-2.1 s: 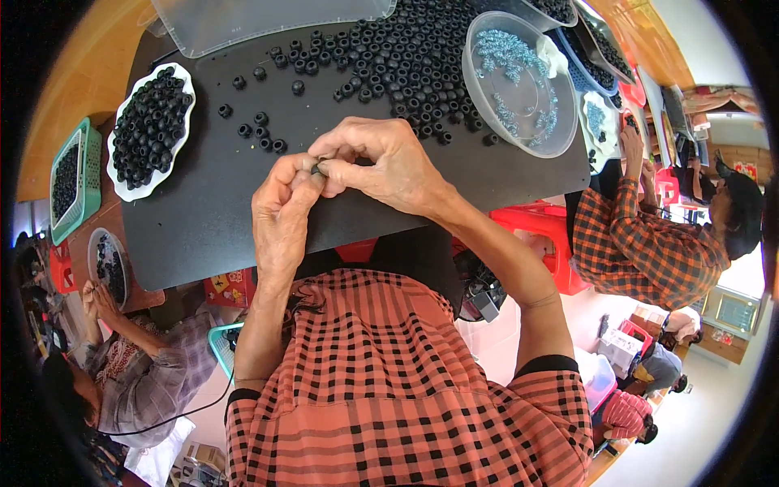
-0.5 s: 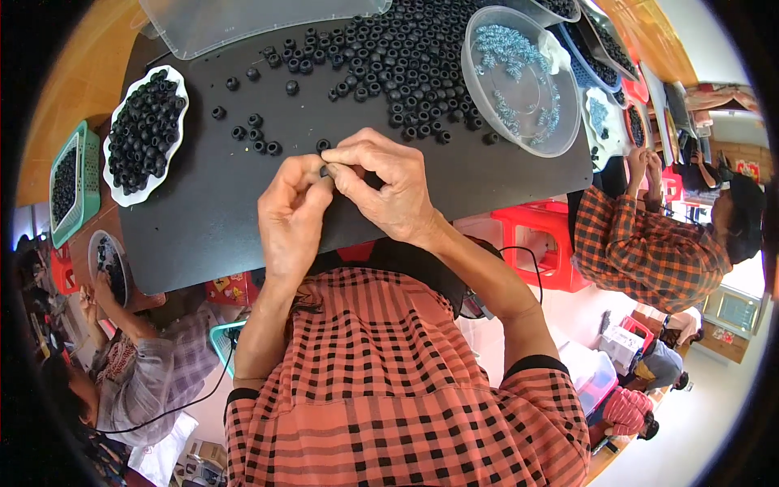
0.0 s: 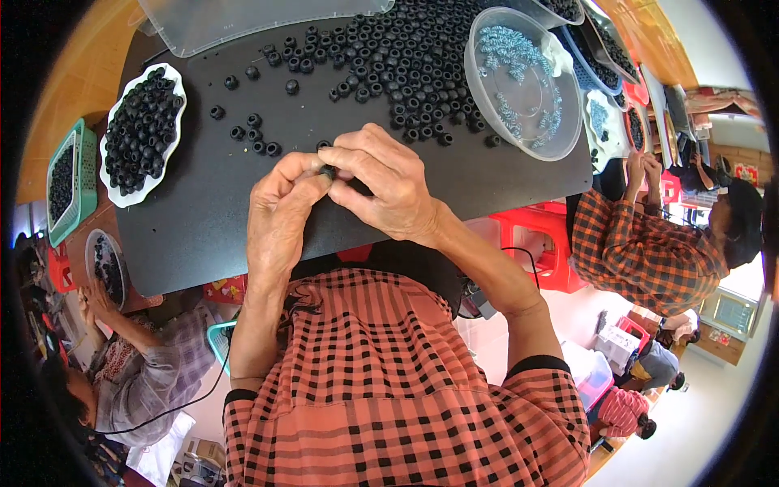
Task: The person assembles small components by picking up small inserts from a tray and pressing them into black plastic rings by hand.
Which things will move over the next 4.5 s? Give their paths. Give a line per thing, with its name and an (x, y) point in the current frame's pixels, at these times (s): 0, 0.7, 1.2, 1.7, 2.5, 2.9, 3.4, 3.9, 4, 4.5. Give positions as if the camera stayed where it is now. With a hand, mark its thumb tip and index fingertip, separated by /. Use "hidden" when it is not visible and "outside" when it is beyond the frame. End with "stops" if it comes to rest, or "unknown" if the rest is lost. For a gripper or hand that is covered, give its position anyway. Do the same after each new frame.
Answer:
left hand: (320, 176)/(329, 164) (304, 171)/(319, 163) (292, 181)/(301, 173) (299, 181)/(310, 181) (314, 184)/(326, 179) (317, 186)/(329, 181) (318, 181)/(328, 177) (309, 181)/(317, 174) (305, 178)/(306, 158) (303, 153)/(312, 128)
right hand: (331, 184)/(327, 157) (327, 178)/(323, 150) (324, 189)/(326, 160) outside (357, 67)/(348, 59) (343, 97)/(335, 85) (335, 112)/(331, 104) (369, 186)/(361, 174) (368, 194)/(360, 180) (361, 196)/(355, 179)

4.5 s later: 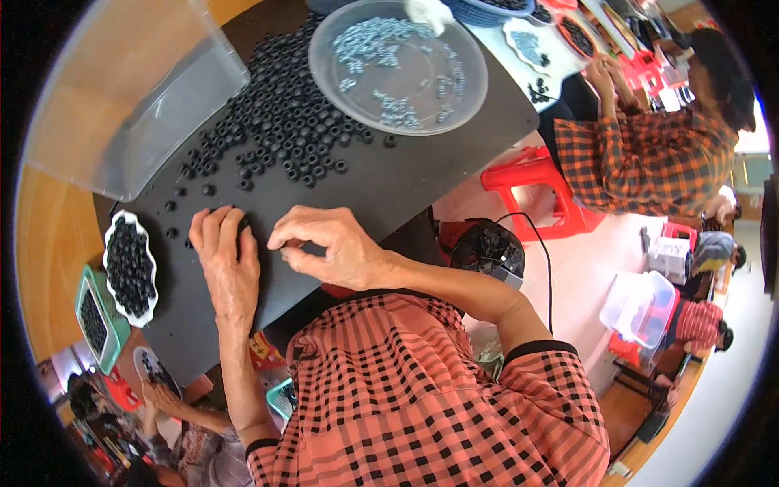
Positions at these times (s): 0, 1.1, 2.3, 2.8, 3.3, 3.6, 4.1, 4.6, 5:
left hand: (241, 235)/(236, 214) (215, 196)/(217, 178) (230, 205)/(229, 178) (271, 162)/(281, 137) (255, 200)/(259, 180) (231, 216)/(231, 197) (253, 265)/(262, 258) (263, 267)/(270, 261) (266, 266)/(271, 261)
right hand: (290, 253)/(275, 243) (294, 255)/(278, 250) (299, 257)/(283, 250) (298, 256)/(281, 249) (297, 258)/(281, 251) (298, 256)/(282, 249) (276, 229)/(265, 219) (256, 164)/(249, 161) (248, 183)/(239, 171)

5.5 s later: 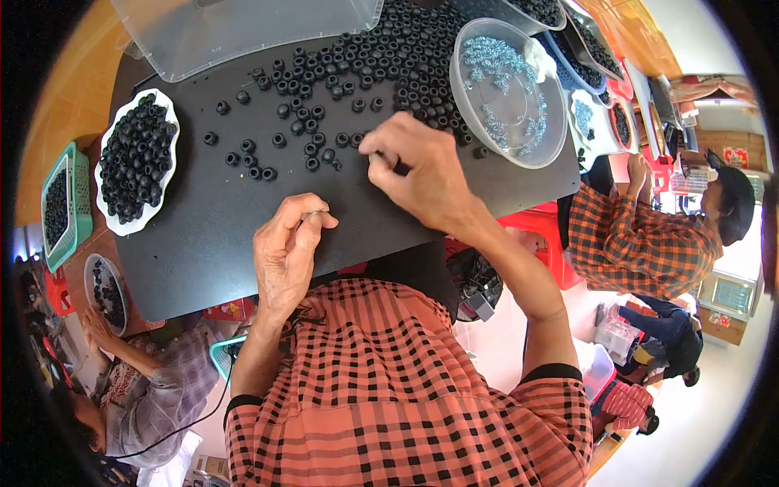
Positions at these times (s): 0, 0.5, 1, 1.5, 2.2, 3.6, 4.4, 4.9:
left hand: (316, 217)/(325, 212) (315, 218)/(323, 211) (321, 221)/(329, 214) (319, 219)/(328, 214) (308, 212)/(318, 204) (313, 202)/(324, 199) (316, 198)/(326, 183) (355, 206)/(365, 197)
right hand: (376, 157)/(367, 145) (360, 144)/(356, 131) (342, 96)/(326, 81) (309, 118)/(294, 108) (347, 250)/(337, 238) (347, 148)/(341, 133) (341, 215)/(328, 189) (474, 126)/(471, 114)

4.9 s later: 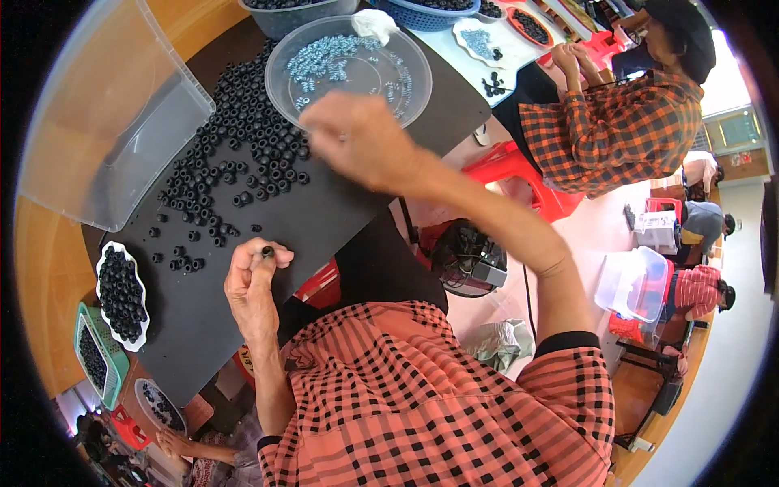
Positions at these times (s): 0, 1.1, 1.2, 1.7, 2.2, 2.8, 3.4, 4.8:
black plastic ring: (267, 252) (275, 253) (275, 252) (277, 252) (272, 245) (266, 247) (263, 248) (253, 262)
small translucent blue insert: hidden hidden (367, 60) (358, 78) (276, 177) (260, 247) (265, 247) (253, 261)
left hand: (267, 255)/(270, 244) (275, 256)/(278, 247) (275, 256)/(279, 247) (276, 256)/(280, 247) (271, 252)/(276, 241) (266, 251)/(268, 235) (263, 255)/(265, 242) (253, 268)/(256, 257)
right hand: (318, 133)/(309, 126) (374, 62)/(370, 53) (376, 66)/(371, 60) (369, 83)/(362, 75) (290, 176)/(274, 169) (272, 239)/(255, 241) (265, 235)/(249, 232) (254, 251)/(247, 251)

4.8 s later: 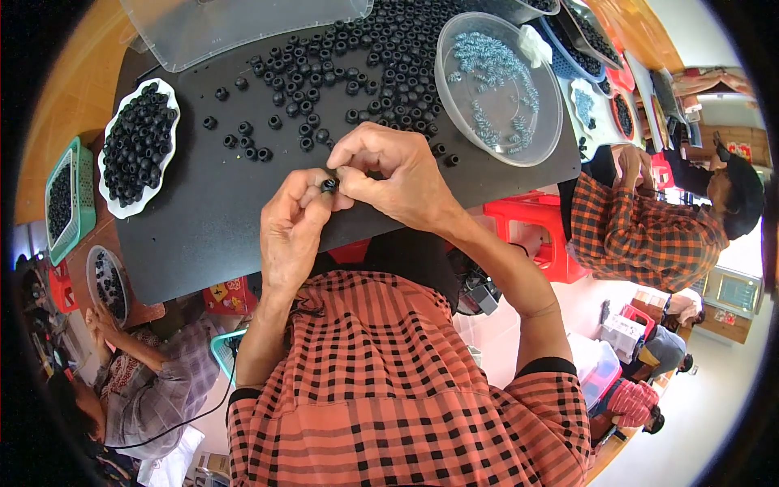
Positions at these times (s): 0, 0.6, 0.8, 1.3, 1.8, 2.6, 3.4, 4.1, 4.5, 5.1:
right hand: (344, 175)/(338, 171) (346, 176)/(338, 167) (342, 184)/(332, 172) (342, 180)/(330, 169) (341, 180)/(331, 168) (339, 192)/(327, 172) (340, 186)/(325, 168) stops

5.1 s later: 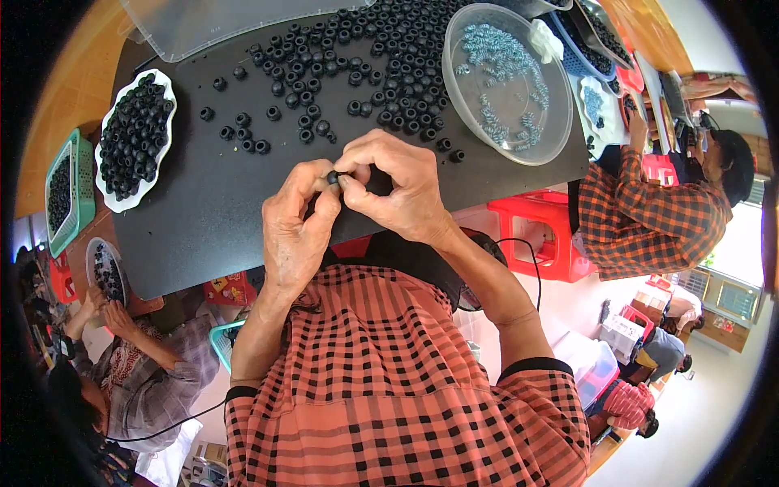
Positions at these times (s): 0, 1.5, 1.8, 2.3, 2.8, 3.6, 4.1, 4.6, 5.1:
black plastic ring: (332, 178) (336, 178) (333, 174) (333, 173) (342, 179) (346, 160) (343, 163) outside hidden
left hand: (330, 188)/(333, 174) (335, 187)/(342, 182) (333, 183)/(339, 181) (327, 180)/(336, 178) (329, 179)/(342, 178) (298, 172)/(315, 168) (294, 172)/(310, 173) (297, 185)/(310, 181) (305, 184)/(317, 178)
right hand: (347, 179)/(345, 166) (347, 180)/(341, 167) (345, 178)/(335, 160) (340, 186)/(328, 158) (341, 185)/(333, 165) (343, 170)/(340, 149) (342, 169)/(340, 147) outside (426, 14)/(417, 7)

